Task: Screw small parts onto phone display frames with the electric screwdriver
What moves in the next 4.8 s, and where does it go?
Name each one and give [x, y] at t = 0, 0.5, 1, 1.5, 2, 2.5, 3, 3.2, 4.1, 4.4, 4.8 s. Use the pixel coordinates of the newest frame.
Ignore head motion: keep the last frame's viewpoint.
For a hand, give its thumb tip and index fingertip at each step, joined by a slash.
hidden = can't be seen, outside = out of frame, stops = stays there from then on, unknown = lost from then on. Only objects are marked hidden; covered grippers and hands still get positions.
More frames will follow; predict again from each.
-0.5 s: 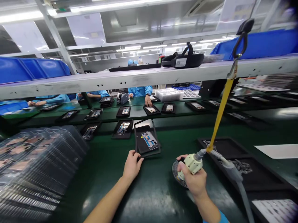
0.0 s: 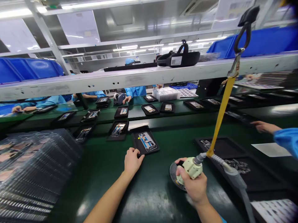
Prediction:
black plastic tray: [145, 141] [145, 140] [142, 142] [139, 217] [144, 209] [140, 196] [141, 207] [141, 218] [148, 217] stops
phone display frame with blue tape strips: [147, 142] [148, 141] [146, 143] [149, 217] [150, 208] [145, 195] [144, 205] [144, 212] [149, 210] stops
pale green electric screwdriver: [190, 169] [191, 169] [192, 169] [179, 151] stops
small copper-faced cover plate: hidden hidden hidden hidden hidden hidden [4, 155] [33, 171] [143, 182] [142, 184] [142, 184]
left hand: [142, 156]/[140, 156] [137, 139]/[133, 139] [136, 137]/[134, 136] [122, 200]/[123, 186] outside/[93, 218] [14, 165]/[17, 157] [6, 159]/[20, 147] [30, 181]/[44, 159] [139, 177]/[140, 180] stops
right hand: [178, 165]/[179, 162] [178, 165]/[179, 163] [179, 166]/[180, 163] [161, 209]/[156, 199] [148, 184]/[145, 185] [145, 180]/[144, 180] [144, 180]/[144, 179] [144, 178]/[144, 179] [147, 182]/[143, 182] [146, 181]/[143, 184] [146, 181]/[142, 182]

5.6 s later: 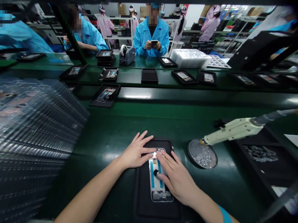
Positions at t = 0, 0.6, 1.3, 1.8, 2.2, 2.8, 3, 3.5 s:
pale green electric screwdriver: [233, 131] [222, 127] [238, 150] [236, 149] [235, 149] [256, 157] [208, 152] [182, 149]
small copper-faced cover plate: [157, 154] [164, 156] stops
left hand: [152, 155]/[157, 151] [153, 161]/[155, 146] [158, 157]/[159, 147] [158, 158]/[159, 149] [157, 157]/[159, 148] [158, 159]/[158, 147] [159, 162]/[158, 148] [159, 164]/[158, 149]
right hand: [160, 172]/[155, 154] [200, 131]/[220, 119] [212, 142]/[219, 139] [211, 142]/[218, 139] [212, 142]/[218, 139] [223, 145]/[234, 140] [188, 147]/[195, 140] [166, 147]/[172, 140]

